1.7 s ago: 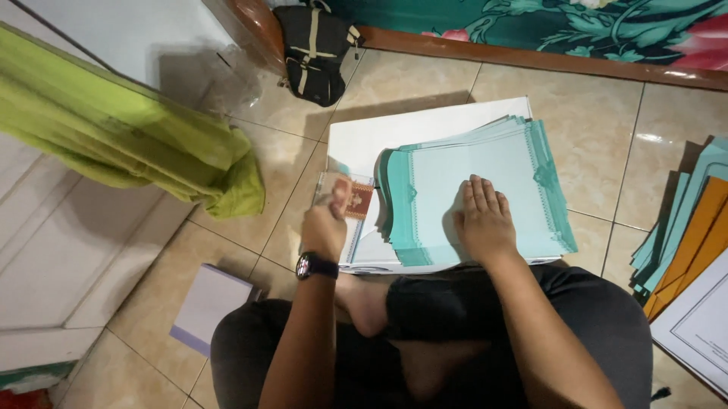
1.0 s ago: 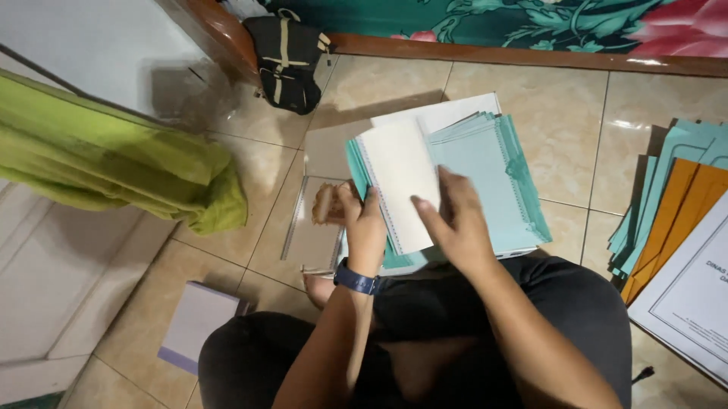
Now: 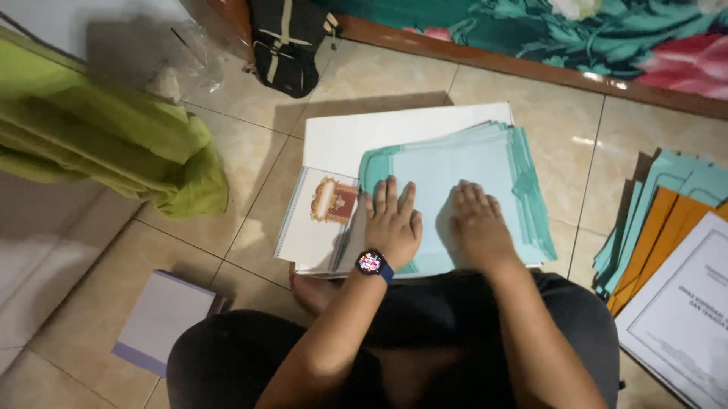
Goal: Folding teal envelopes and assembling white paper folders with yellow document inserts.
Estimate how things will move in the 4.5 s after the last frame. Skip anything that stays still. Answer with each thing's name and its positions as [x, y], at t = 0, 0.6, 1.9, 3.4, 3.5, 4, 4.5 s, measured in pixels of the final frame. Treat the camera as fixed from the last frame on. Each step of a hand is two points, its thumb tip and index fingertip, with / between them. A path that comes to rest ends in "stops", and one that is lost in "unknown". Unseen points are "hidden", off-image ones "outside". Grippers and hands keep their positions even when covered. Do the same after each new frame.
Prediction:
stack of teal envelopes: [457, 195] [457, 195] [457, 195] [457, 195] [455, 206] [490, 214] [464, 184]
teal envelope with brown ornament: [446, 211] [453, 207] [483, 207] hidden hidden hidden hidden
teal envelope with brown ornament: [321, 218] [321, 218] [374, 195] [449, 218] [453, 220] hidden hidden
left hand: [417, 214]/[410, 185] [417, 212]/[401, 180] [350, 219]/[345, 202] [408, 211]/[373, 188] [409, 210]/[374, 189] [420, 213]/[392, 195] [378, 229]/[371, 213]
right hand: [456, 219]/[457, 190] [437, 239]/[448, 211] [399, 277]/[394, 221] [484, 194]/[552, 173] [495, 202]/[533, 195] [550, 208]/[566, 204] [550, 218]/[560, 197]

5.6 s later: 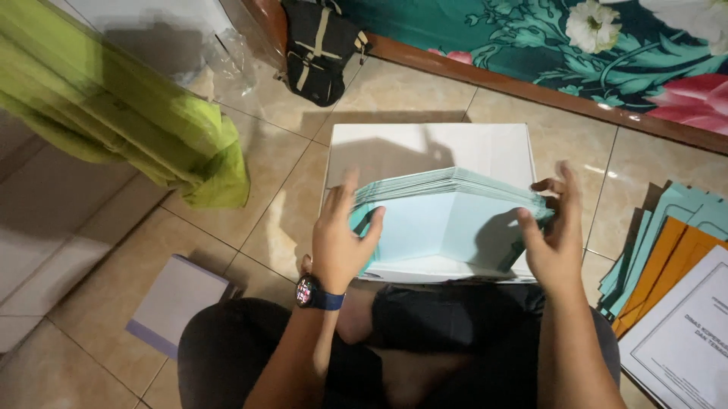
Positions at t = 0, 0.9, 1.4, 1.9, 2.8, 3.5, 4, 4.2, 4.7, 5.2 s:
stack of teal envelopes: [453, 218] [461, 212] [465, 202] [461, 213] [437, 194] [260, 180] [270, 196] [261, 197] [264, 203] [262, 212]
left hand: [382, 208]/[360, 169] [404, 228]/[406, 190] [387, 218]/[376, 200] [386, 236]/[377, 212] [343, 221]/[339, 205] [236, 219]/[242, 226] [245, 225]/[244, 231] [227, 217]/[187, 228] [295, 232]/[248, 215] [298, 207]/[260, 186]
right hand: [519, 210]/[565, 164] [526, 231]/[505, 190] [518, 214]/[531, 194] [532, 237]/[531, 204] [498, 222]/[511, 218] [274, 155]/[279, 137] [288, 174]/[291, 163] [291, 176]/[296, 164] [294, 168]/[295, 156] [539, 203]/[558, 190]

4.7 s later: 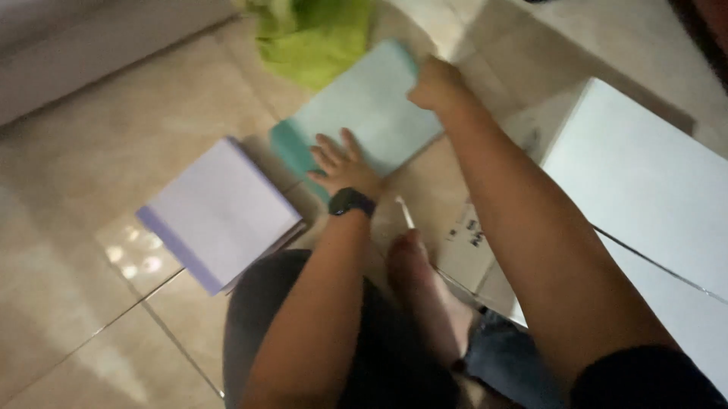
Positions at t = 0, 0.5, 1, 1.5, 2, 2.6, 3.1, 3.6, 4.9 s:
white cardboard box: [626, 216] [626, 216] [599, 213] [611, 233] [623, 233] [589, 213] [588, 236] stops
white printed paper folder: outside outside outside outside outside outside [685, 282] [623, 258] [680, 293]
left hand: [387, 180]/[339, 130] [448, 177]/[418, 125] [518, 229]/[500, 176] [519, 236]/[511, 183] [534, 232]/[513, 185] [507, 200]/[488, 154] [515, 220]/[517, 181] [517, 226]/[521, 190] [619, 294]/[575, 299]
right hand: [420, 92]/[426, 74] outside [696, 321]/[690, 315] [716, 340]/[713, 331] outside outside [640, 355]/[639, 350] [643, 341]/[675, 354] [549, 372]/[569, 333]

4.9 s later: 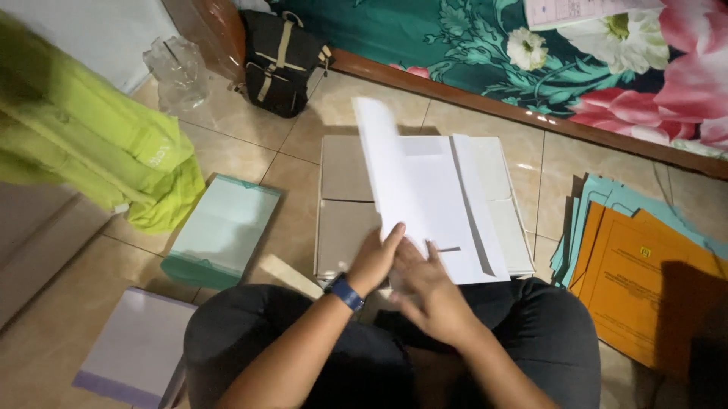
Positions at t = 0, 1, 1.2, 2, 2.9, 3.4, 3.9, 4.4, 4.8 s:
white printed paper folder: [421, 204] [382, 209] [385, 207] [386, 204] [386, 210] [395, 212] [399, 212] [503, 196] [503, 196]
orange printed paper folder: [651, 293] [651, 293] [651, 293] [651, 293] [651, 293] [642, 274] [656, 266] [426, 198] [437, 205]
left hand: [401, 226]/[403, 248] [398, 270]/[391, 241] [398, 265]/[411, 247] [433, 271]/[432, 247] [443, 285]/[446, 258] [438, 274]/[433, 241] [433, 266]/[429, 248] [399, 237]/[387, 217] [401, 245]/[385, 217]
right hand: [391, 298]/[386, 266] [499, 250]/[495, 229] [475, 251]/[465, 232] [384, 186]/[387, 159] [457, 205]/[457, 182] [590, 330]/[613, 296] [670, 264]/[670, 239] [445, 240]/[461, 222] [485, 242]/[501, 227]

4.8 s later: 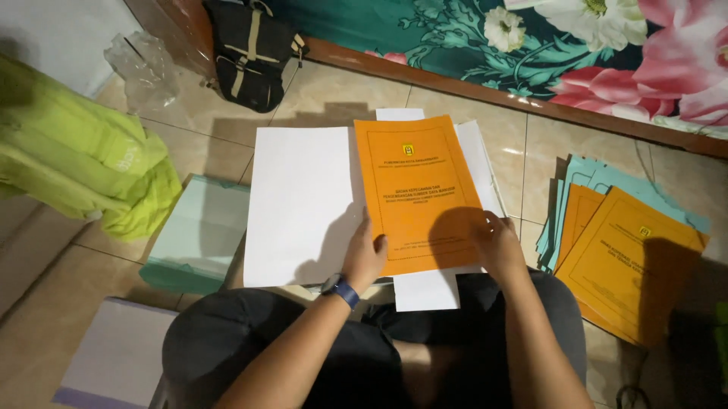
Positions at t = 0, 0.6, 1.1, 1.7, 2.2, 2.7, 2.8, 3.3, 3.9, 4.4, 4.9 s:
orange printed paper folder: [421, 195] [421, 192] [367, 203] [372, 205] [366, 205] [366, 203] [366, 203] [368, 205] [348, 203] [329, 195] [331, 189]
left hand: [385, 238]/[369, 211] [371, 221]/[368, 208] [342, 220]/[333, 193] [376, 233]/[359, 203] [375, 234]/[357, 205] [374, 231]/[356, 204] [373, 232]/[356, 205] [377, 235]/[374, 215] [417, 298]/[412, 246] [411, 274]/[408, 263] [418, 290]/[421, 244]
right hand: [469, 231]/[485, 216] [389, 284]/[383, 249] [458, 232]/[479, 208] [453, 233]/[478, 207] [466, 238]/[486, 214] [471, 258]/[482, 223] [475, 255]/[484, 222] [476, 233]/[460, 210] [422, 244]/[441, 200] [375, 177]/[382, 149] [379, 134]/[397, 122]

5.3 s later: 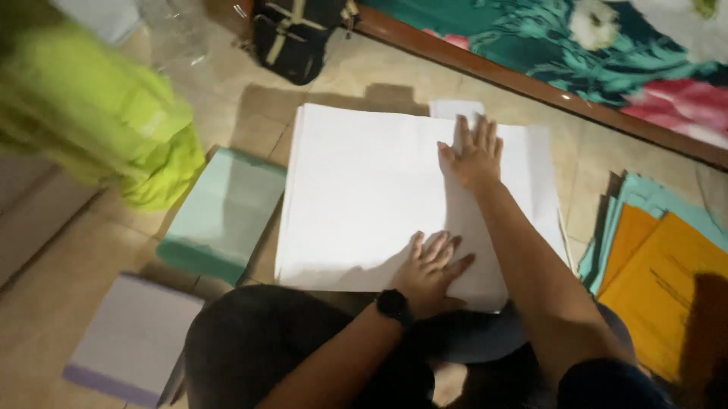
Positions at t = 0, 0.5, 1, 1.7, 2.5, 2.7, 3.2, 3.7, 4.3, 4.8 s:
orange printed paper folder: [415, 202] [573, 229] [577, 238] [630, 241] [414, 277] stops
orange printed paper folder: [673, 295] [673, 295] [675, 282] [645, 219] [471, 188] [481, 190] [440, 182] [413, 191] stops
left hand: [469, 305]/[476, 254] [472, 306]/[482, 254] [466, 286]/[472, 249] [471, 254]/[479, 252] [436, 237]/[418, 204] [442, 247]/[425, 208] [406, 231]/[407, 208] [407, 241]/[402, 201] [426, 261]/[413, 221] [422, 264]/[446, 250]
right hand: [440, 142]/[464, 119] [544, 247]/[552, 224] [619, 314]/[650, 300] outside/[711, 234] [535, 262]/[546, 243] [544, 267]/[568, 230] [431, 328]/[438, 297] [508, 251]/[535, 226] [555, 258]/[554, 232] [535, 258]/[514, 224]

